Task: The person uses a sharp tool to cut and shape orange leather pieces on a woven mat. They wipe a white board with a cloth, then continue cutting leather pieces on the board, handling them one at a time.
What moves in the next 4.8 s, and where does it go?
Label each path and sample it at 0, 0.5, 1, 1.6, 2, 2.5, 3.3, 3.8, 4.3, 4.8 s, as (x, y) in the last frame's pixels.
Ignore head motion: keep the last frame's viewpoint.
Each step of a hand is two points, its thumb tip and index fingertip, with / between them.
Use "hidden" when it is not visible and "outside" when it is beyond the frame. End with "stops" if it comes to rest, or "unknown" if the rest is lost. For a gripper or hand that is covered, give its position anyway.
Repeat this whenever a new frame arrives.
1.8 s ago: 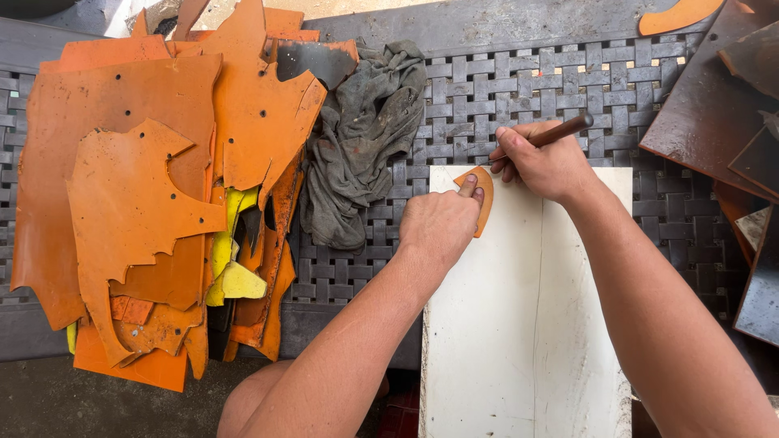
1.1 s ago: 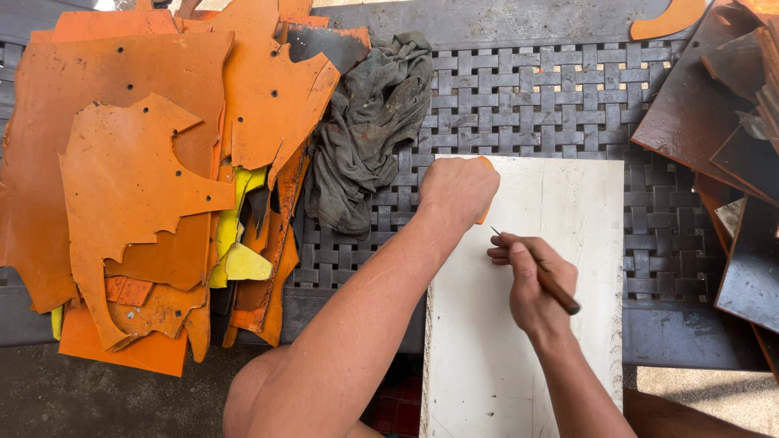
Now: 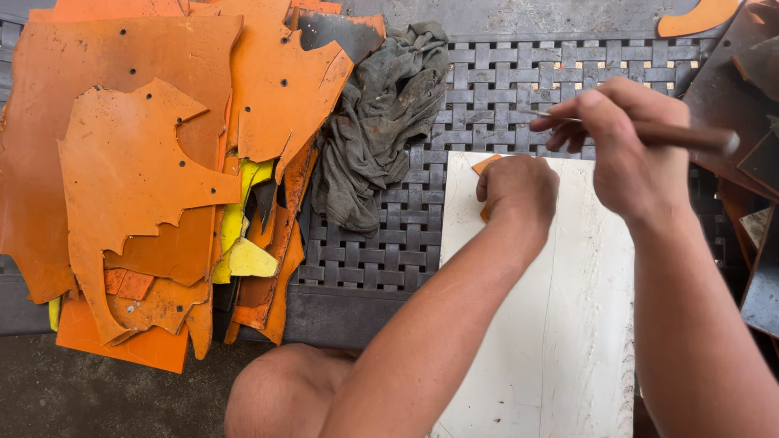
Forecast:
small curved orange template: (486, 186) (490, 204) (491, 202) (490, 191) (489, 190) (490, 180) (464, 324) (468, 321) (461, 334) (509, 303)
awl with dark wooden handle: (645, 131) (494, 139) (487, 145) (514, 100) (516, 102) (672, 199) (465, 275) (508, 245) (577, 303) (583, 315)
white rectangular board: (538, 302) (538, 302) (538, 302) (538, 302) (538, 302) (538, 302) (538, 302) (541, 318) (540, 322) (541, 332)
left hand: (511, 205)/(511, 193) (509, 202)/(507, 195) (509, 206)/(508, 192) (506, 215)/(504, 190) (503, 208)/(501, 176) (504, 228)/(500, 217) (464, 358)/(458, 324) (460, 354)/(461, 321) (473, 372)/(451, 323) (469, 312)/(475, 310)
right hand: (591, 109)/(563, 124) (459, 161)/(484, 183) (455, 170)/(481, 183) (474, 113)/(483, 137) (479, 113)/(490, 138) (614, 173)/(619, 167) (445, 257)/(446, 215) (487, 231)/(487, 194) (546, 286)/(567, 250) (554, 306)/(572, 266)

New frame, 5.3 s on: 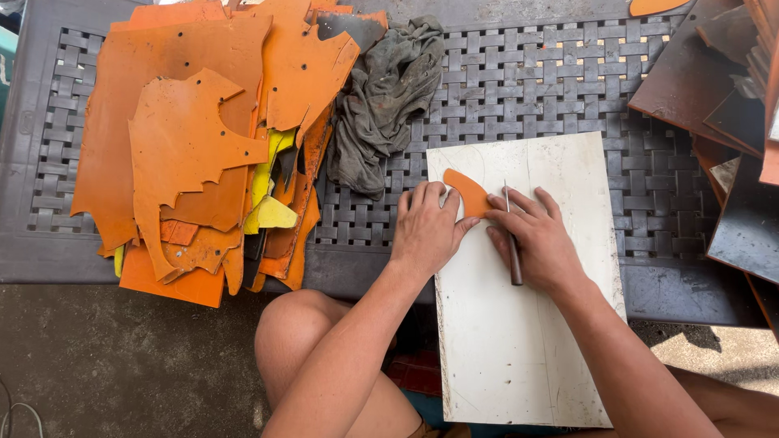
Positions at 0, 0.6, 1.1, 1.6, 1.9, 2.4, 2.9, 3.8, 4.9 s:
small curved orange template: (470, 195) (492, 180) stops
awl with dark wooden handle: (512, 246) (522, 216) (525, 216) (524, 214) (524, 213) (524, 214) (526, 215) (558, 137) (544, 208)
left hand: (477, 223)/(454, 194) (486, 206)/(487, 174) (483, 192)/(492, 171) (483, 194)/(489, 170) (482, 194)/(488, 170) (482, 193)/(488, 170) (463, 191)/(491, 172) (475, 202)/(483, 175) (474, 201)/(481, 180)
right hand: (495, 233)/(492, 213) (496, 213)/(500, 181) (492, 209)/(501, 182) (493, 208)/(500, 181) (493, 209)/(499, 182) (492, 209)/(500, 183) (493, 209)/(501, 184) (530, 124)/(515, 139) (518, 182)/(518, 200)

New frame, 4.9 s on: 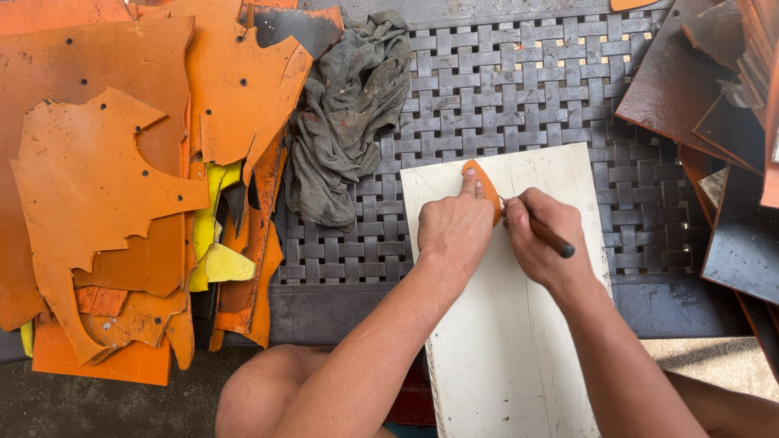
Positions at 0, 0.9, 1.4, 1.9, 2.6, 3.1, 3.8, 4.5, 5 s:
small curved orange template: (484, 190) hidden hidden hidden (481, 209) (477, 207) (482, 199) (477, 197) (471, 213)
awl with dark wooden handle: (542, 230) (528, 271) (521, 274) (517, 268) (473, 148) (464, 154) (459, 122) (490, 92) (586, 238)
left hand: (462, 220)/(468, 192) (476, 199)/(479, 198) (477, 201)/(477, 201) (476, 199)/(475, 202) (512, 210)/(507, 203) (509, 206)/(504, 199) (497, 194)/(491, 185) (487, 197)/(482, 184) (469, 262)/(460, 255)
right hand: (512, 201)/(512, 219) (493, 233)/(487, 250) (482, 237)/(491, 260) (484, 237)/(491, 252) (435, 167)/(461, 187) (432, 188)/(464, 203) (429, 146)/(458, 157) (455, 112)/(475, 138) (549, 220)/(555, 209)

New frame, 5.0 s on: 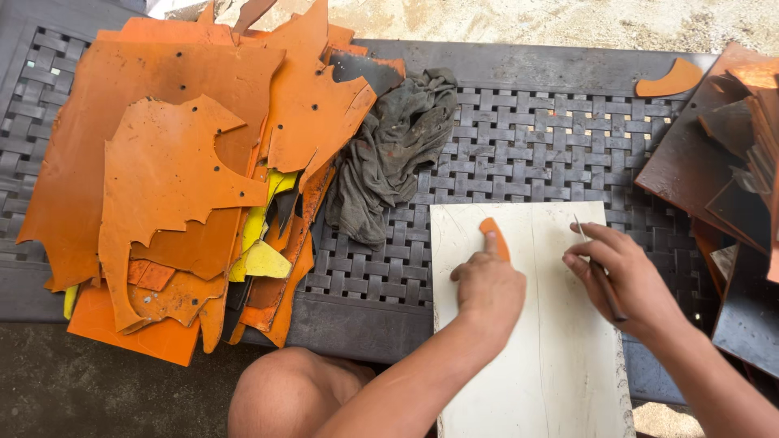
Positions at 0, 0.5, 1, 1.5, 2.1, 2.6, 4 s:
small curved orange template: (497, 243) (461, 285) (493, 299) (518, 239) (532, 225) stops
awl with dark wooden handle: (601, 277) (585, 302) (585, 300) (576, 282) (564, 271) stops
left hand: (490, 288)/(483, 280) (477, 326)/(447, 284) (467, 280)/(481, 277) (510, 266)/(509, 233) (522, 254)/(523, 219) (524, 256)/(523, 222) (502, 248)/(521, 220)
right hand: (568, 257)/(574, 249) (563, 285)/(572, 278) (567, 283)/(574, 277) (541, 276)/(551, 240) (530, 265)/(536, 230) stops

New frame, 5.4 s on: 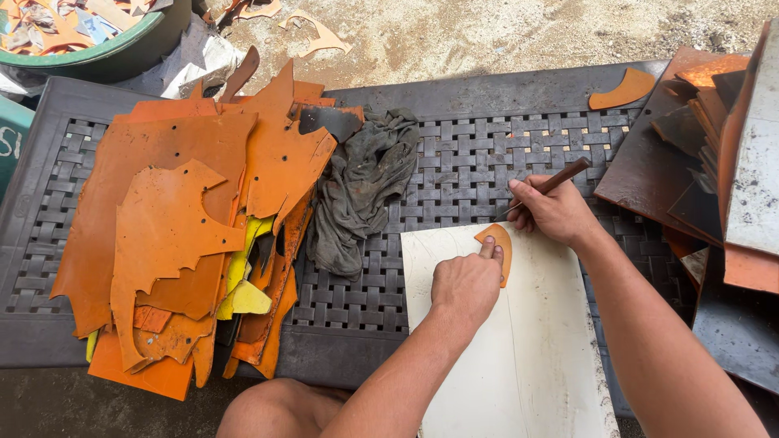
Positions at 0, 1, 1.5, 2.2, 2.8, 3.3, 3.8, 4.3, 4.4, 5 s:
small curved orange template: (500, 252) (501, 249) (500, 276) (499, 269) (498, 263) (495, 267) (499, 254) (497, 255) (495, 255) (491, 268)
awl with dark wooden handle: (553, 183) (555, 311) (506, 349) (560, 327) (488, 209) (482, 218) (486, 193) (504, 179) (503, 180) (613, 356)
left hand: (478, 272)/(494, 243) (480, 269)/(492, 242) (494, 261)/(497, 263) (500, 263)/(504, 263) (535, 290)/(523, 278) (539, 290)/(526, 275) (537, 288)/(527, 271) (526, 289)/(517, 271) (525, 293)/(517, 269) (492, 324)/(486, 310)
right hand: (512, 184)/(516, 206) (526, 283)/(525, 309) (492, 320)/(493, 307) (544, 297)/(538, 295) (462, 224)/(481, 242) (461, 235)/(484, 253) (451, 208)/(476, 220) (473, 190)/(486, 212) (470, 190)/(484, 213) (562, 326)/(582, 329)

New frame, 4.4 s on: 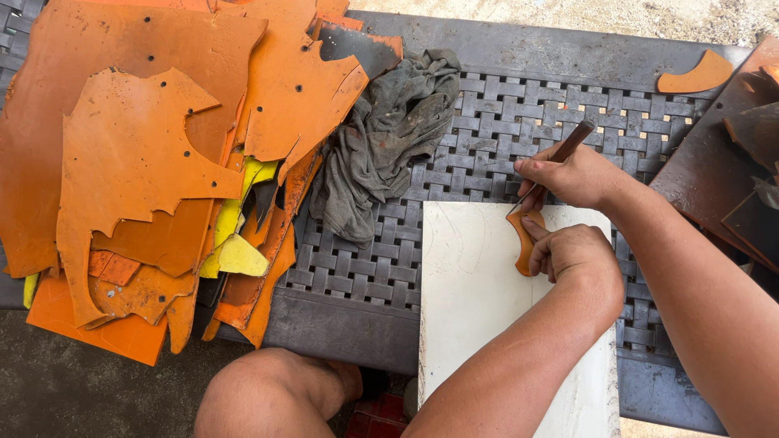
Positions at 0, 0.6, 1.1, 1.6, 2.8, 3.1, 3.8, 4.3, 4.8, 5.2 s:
small curved orange template: (527, 241) (526, 255) (470, 310) (470, 311) (567, 247) stops
awl with dark wooden handle: (557, 159) (664, 369) (607, 362) (593, 361) (590, 304) stops
white rectangular board: (517, 343) (517, 343) (520, 352) (527, 362) stops
left hand: (556, 285)/(548, 258) (519, 315)/(511, 298) (446, 335)/(445, 295) (441, 330)/(444, 304) (558, 265)/(555, 233) (548, 258)/(554, 234) (548, 257)/(554, 235) (547, 256)/(553, 234) (545, 256)/(553, 234) (530, 252)/(555, 230)
right hand: (518, 166)/(526, 193) (613, 331)/(630, 335) (577, 344)/(608, 352) (570, 346)/(602, 352) (563, 286)/(569, 257) (560, 285)/(565, 257) stops

